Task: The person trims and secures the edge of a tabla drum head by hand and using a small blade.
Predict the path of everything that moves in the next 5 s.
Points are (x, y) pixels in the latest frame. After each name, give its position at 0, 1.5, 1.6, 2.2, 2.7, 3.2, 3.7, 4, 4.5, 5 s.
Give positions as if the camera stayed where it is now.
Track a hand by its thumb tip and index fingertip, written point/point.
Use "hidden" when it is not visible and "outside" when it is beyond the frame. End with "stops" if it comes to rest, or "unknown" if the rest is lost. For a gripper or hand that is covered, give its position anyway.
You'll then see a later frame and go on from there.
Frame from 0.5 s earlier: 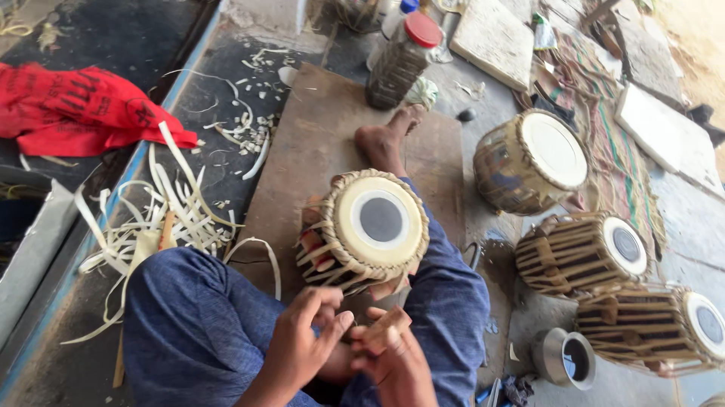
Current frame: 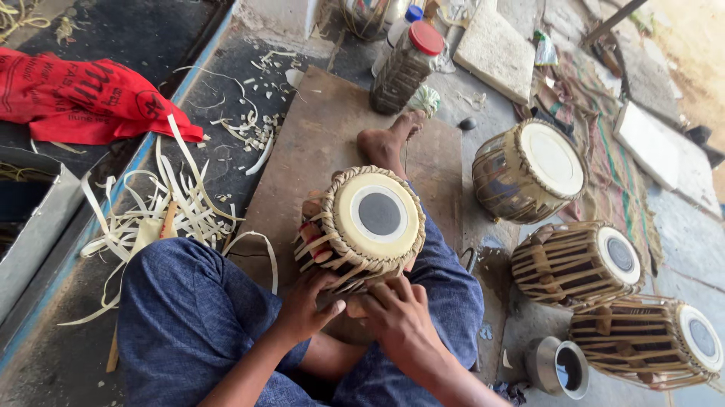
tabla drum with cream head and wooden tuning pegs: (362, 230) (362, 220) (356, 214) (360, 217) (332, 218) (372, 234) (372, 234) (371, 239) (364, 229) (362, 223)
metal hook tool: (470, 259) (470, 259) (470, 259) (470, 259) (470, 259) (502, 287) (382, 347) (285, 319) (298, 331) (343, 281)
wooden tuning peg: (359, 305) (332, 256) (330, 257) (319, 268) (300, 271) hidden hidden hidden hidden hidden
left hand: (341, 302)/(335, 277) (334, 270)/(314, 243) (333, 273)/(315, 248) (327, 283)/(316, 265) (304, 290)/(289, 267) (339, 324)/(338, 312) (374, 385)/(367, 373) (312, 345)/(317, 352) (322, 347)/(325, 343) (366, 291)/(362, 286)
right hand: (366, 324)/(355, 298) (351, 268)/(374, 223) (356, 270)/(389, 220) (363, 271)/(376, 227) (471, 236)/(475, 217) (488, 295)/(495, 300) (396, 358)/(406, 346) (363, 282)/(397, 235) (364, 258)/(398, 211) (356, 247)/(388, 200)

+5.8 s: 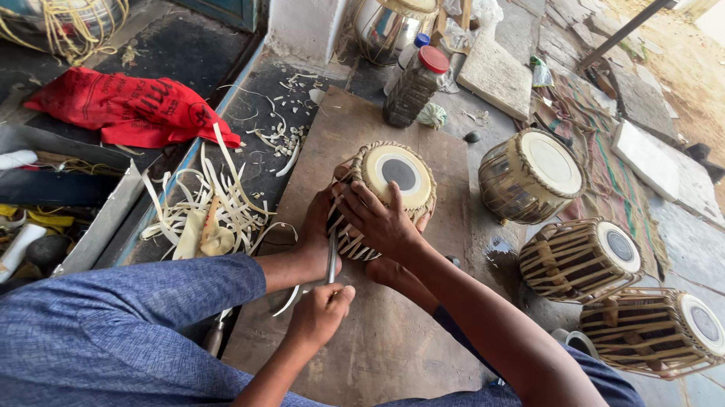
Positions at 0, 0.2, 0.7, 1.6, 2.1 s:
metal hook tool: (332, 258) (331, 247) (327, 234) (335, 243) (335, 250)
left hand: (350, 290)/(341, 314) (342, 269)/(340, 293) (352, 257)/(353, 271) (344, 279)/(348, 268) (361, 271)/(359, 281)
right hand: (357, 228)/(337, 199) (349, 208)/(335, 181) (386, 212)/(414, 168) (365, 231)/(345, 202) (356, 218)/(347, 183)

